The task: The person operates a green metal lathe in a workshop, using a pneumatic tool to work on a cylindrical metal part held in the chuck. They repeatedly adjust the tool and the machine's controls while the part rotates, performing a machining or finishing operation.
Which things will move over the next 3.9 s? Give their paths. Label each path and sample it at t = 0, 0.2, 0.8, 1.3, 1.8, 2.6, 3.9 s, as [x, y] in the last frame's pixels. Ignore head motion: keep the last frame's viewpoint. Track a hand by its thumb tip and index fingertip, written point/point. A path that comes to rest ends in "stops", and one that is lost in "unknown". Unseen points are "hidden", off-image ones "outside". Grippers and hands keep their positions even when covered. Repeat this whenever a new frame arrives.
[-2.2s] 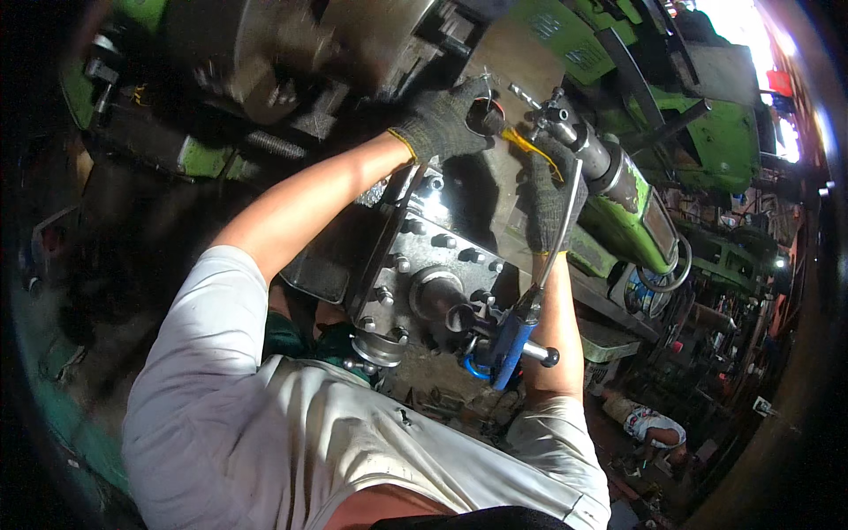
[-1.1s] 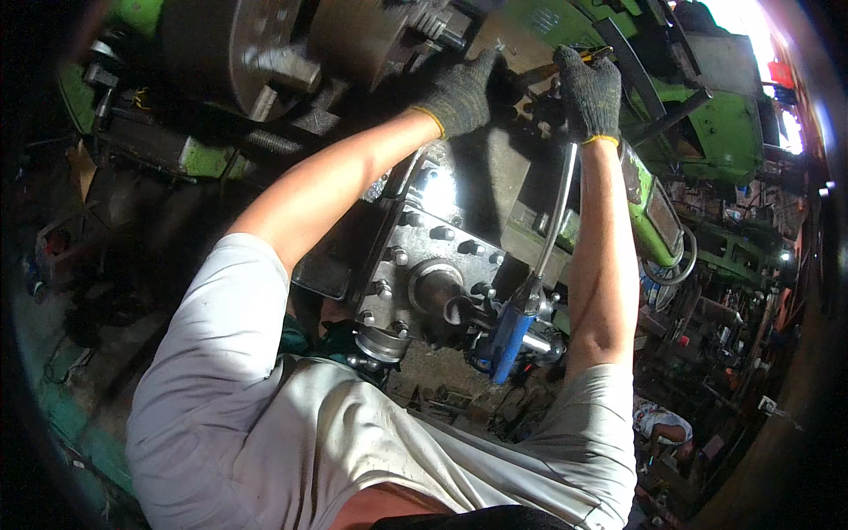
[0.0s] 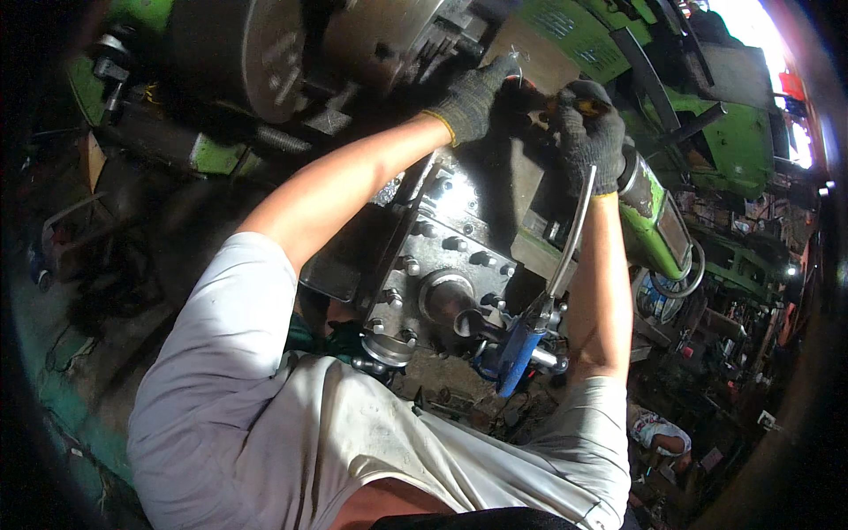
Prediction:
yellow-handled brush: [556, 99] [583, 78] [526, 139] [472, 196] stops
small red oil can: [514, 91] [514, 93] [499, 154] [486, 203] stops
left hand: [495, 98]/[519, 62] [513, 114]/[515, 61] [477, 121]/[480, 105] [439, 133]/[453, 118] [360, 180]/[377, 171] [346, 200]/[332, 190] [397, 263]/[387, 242]
right hand: [560, 92]/[564, 89] [579, 60]/[578, 71] [503, 105]/[513, 84] [509, 224]/[532, 196] [652, 277]/[661, 274] [671, 316]/[666, 309] [691, 243]/[689, 233]

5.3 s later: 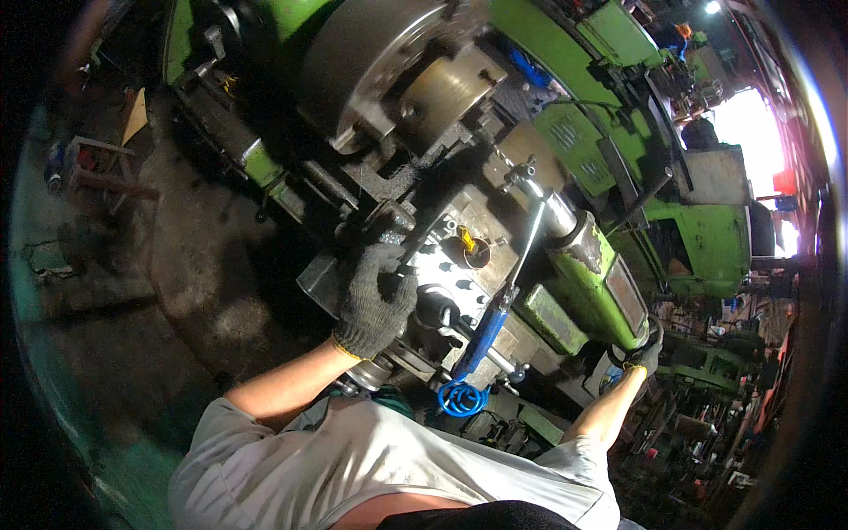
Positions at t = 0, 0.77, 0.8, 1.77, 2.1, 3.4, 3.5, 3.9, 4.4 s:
left hand: [410, 280]/[399, 252] [412, 279]/[399, 255] [415, 278]/[401, 252] [258, 333]/[255, 322] [274, 326]/[274, 318] [283, 321]/[281, 317] [284, 338]/[280, 333] stops
right hand: [662, 336]/[656, 323] [654, 341]/[640, 339] [653, 349]/[640, 346] [543, 379]/[555, 370] [544, 305]/[568, 287] [537, 293]/[537, 281] stops

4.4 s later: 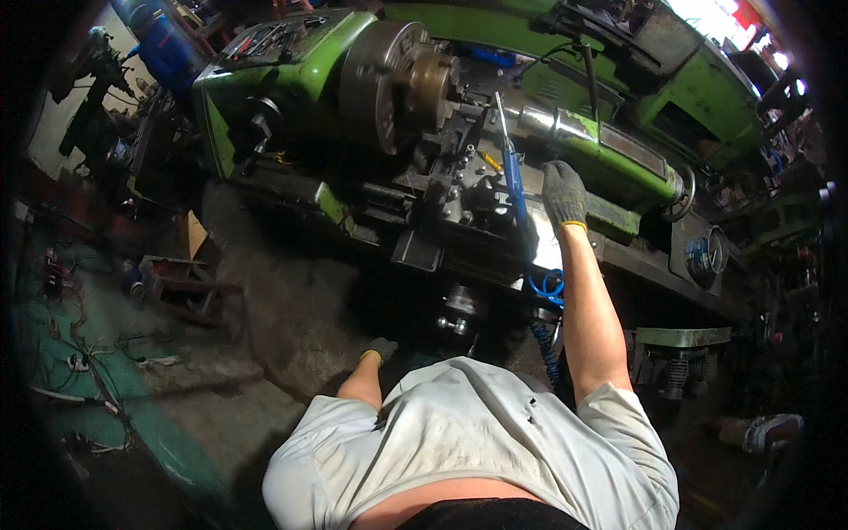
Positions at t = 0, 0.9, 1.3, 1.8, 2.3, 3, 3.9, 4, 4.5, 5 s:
blue air blow gun: [515, 185] [515, 185] [515, 185] [515, 185] [545, 183] [572, 110] [513, 111] [503, 112] [506, 123] [502, 128]
thin metal control lever with black knob: hidden hidden hidden [352, 227] [348, 225] [347, 244] stops
left hand: [397, 346]/[392, 346] [387, 313]/[383, 314] [360, 274]/[363, 276] [345, 223]/[349, 225] [352, 235]/[346, 229] [397, 206]/[389, 200] [497, 209]/[502, 181] stops
right hand: [549, 166]/[548, 167] [560, 176]/[559, 177] [560, 179]/[558, 180] [506, 225]/[537, 183] [535, 197]/[552, 173] [565, 118]/[562, 113] [501, 120]/[500, 116] [494, 122]/[492, 118] [501, 128]/[503, 120] [501, 138]/[502, 121]

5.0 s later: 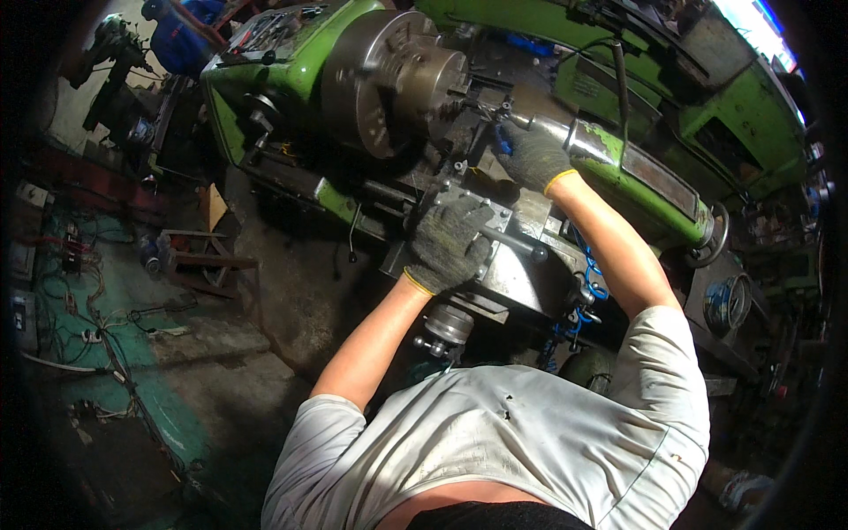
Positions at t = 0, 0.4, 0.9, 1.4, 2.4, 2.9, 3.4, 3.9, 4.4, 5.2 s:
yellow-handled brush: [478, 176] [478, 176] [478, 176] [478, 176] [478, 176] [478, 176] [478, 176] [478, 176] [534, 177] [502, 176]
blue air blow gun: [504, 139] [496, 144] [496, 143] [495, 149] [493, 153] [593, 184] [504, 233] stops
left hand: [480, 237]/[488, 212] [481, 236]/[488, 211] [481, 236]/[489, 210] [483, 236]/[489, 210] [481, 236]/[489, 210] [389, 219]/[386, 205] [423, 200]/[424, 184] [377, 226]/[373, 213] [503, 204]/[518, 186] [496, 196]/[513, 164]
right hand: [501, 151]/[506, 130] [497, 154]/[502, 140] [496, 150]/[502, 138] [494, 159]/[504, 146] [492, 160]/[502, 144] [564, 189]/[584, 157] [543, 233]/[574, 192] [498, 193]/[502, 168] [542, 190]/[551, 181] [514, 195]/[516, 183]

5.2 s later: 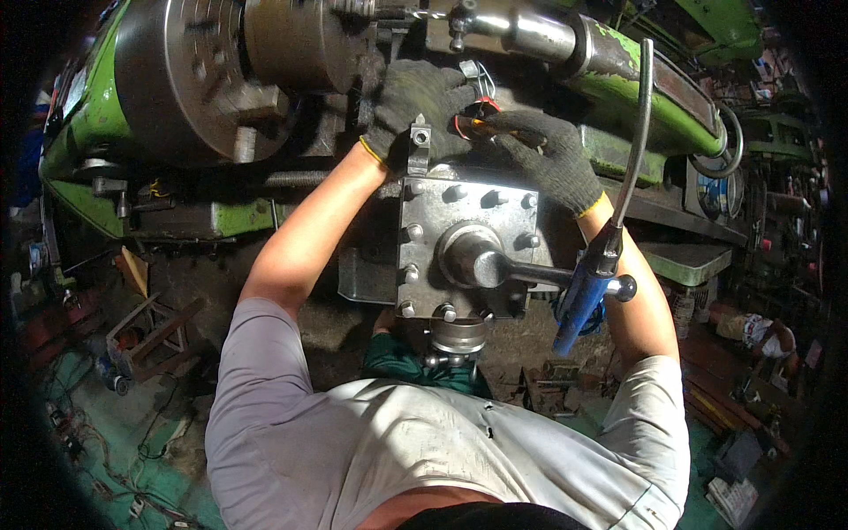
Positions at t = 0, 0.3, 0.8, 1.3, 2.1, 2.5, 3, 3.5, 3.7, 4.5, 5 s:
yellow-handled brush: [493, 127] [489, 128] [494, 118] [505, 55] [442, 7] [436, 29] outside [432, 6] [420, 21] outside [472, 29]
small red oil can: [477, 119] [475, 101] [469, 123] stops
thin metal control lever with black knob: [274, 216] [274, 216] [274, 216] [274, 216] [286, 233] [286, 233] [287, 229] [289, 232] [288, 230] [288, 233] [289, 226]
left hand: [465, 143]/[479, 90] [456, 126]/[479, 89] [469, 150]/[480, 121] [337, 177]/[326, 167] [306, 255]/[300, 250] [308, 259]/[300, 255] [301, 260]/[293, 258] [301, 263]/[294, 262] [301, 260]/[293, 259] [301, 252]/[281, 252] [294, 242]/[292, 243]
right hand: [503, 143]/[499, 122] [507, 139]/[484, 114] [495, 130]/[488, 119] [531, 68]/[526, 59] outside [462, 39]/[463, 25] outside outside [454, 54]/[441, 31] outside [488, 0]/[493, 1]

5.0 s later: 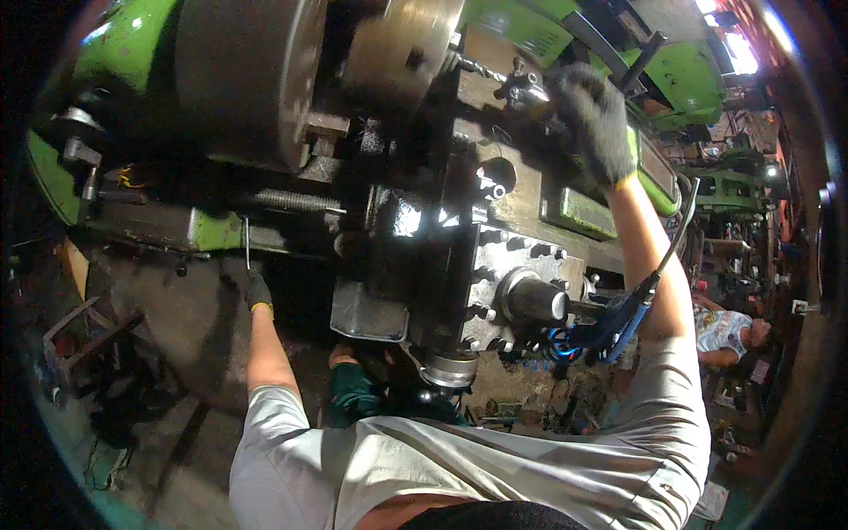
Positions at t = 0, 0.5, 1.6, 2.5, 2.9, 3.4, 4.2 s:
yellow-handled brush: [543, 109] [248, 323] stops
thin metal control lever with black knob: [246, 245] [249, 261] hidden [247, 268] [247, 268] hidden hidden
left hand: [255, 264]/[250, 265] [241, 249]/[252, 256] [499, 321]/[501, 248] [531, 346]/[525, 244] [535, 337]/[535, 236] [357, 305]/[357, 297] [272, 351]/[265, 345]
right hand: [557, 87]/[554, 86] [562, 193]/[576, 162] [667, 211]/[661, 211] [678, 208]/[668, 205] [673, 217]/[668, 212] [633, 284]/[632, 279] [598, 235]/[594, 226]

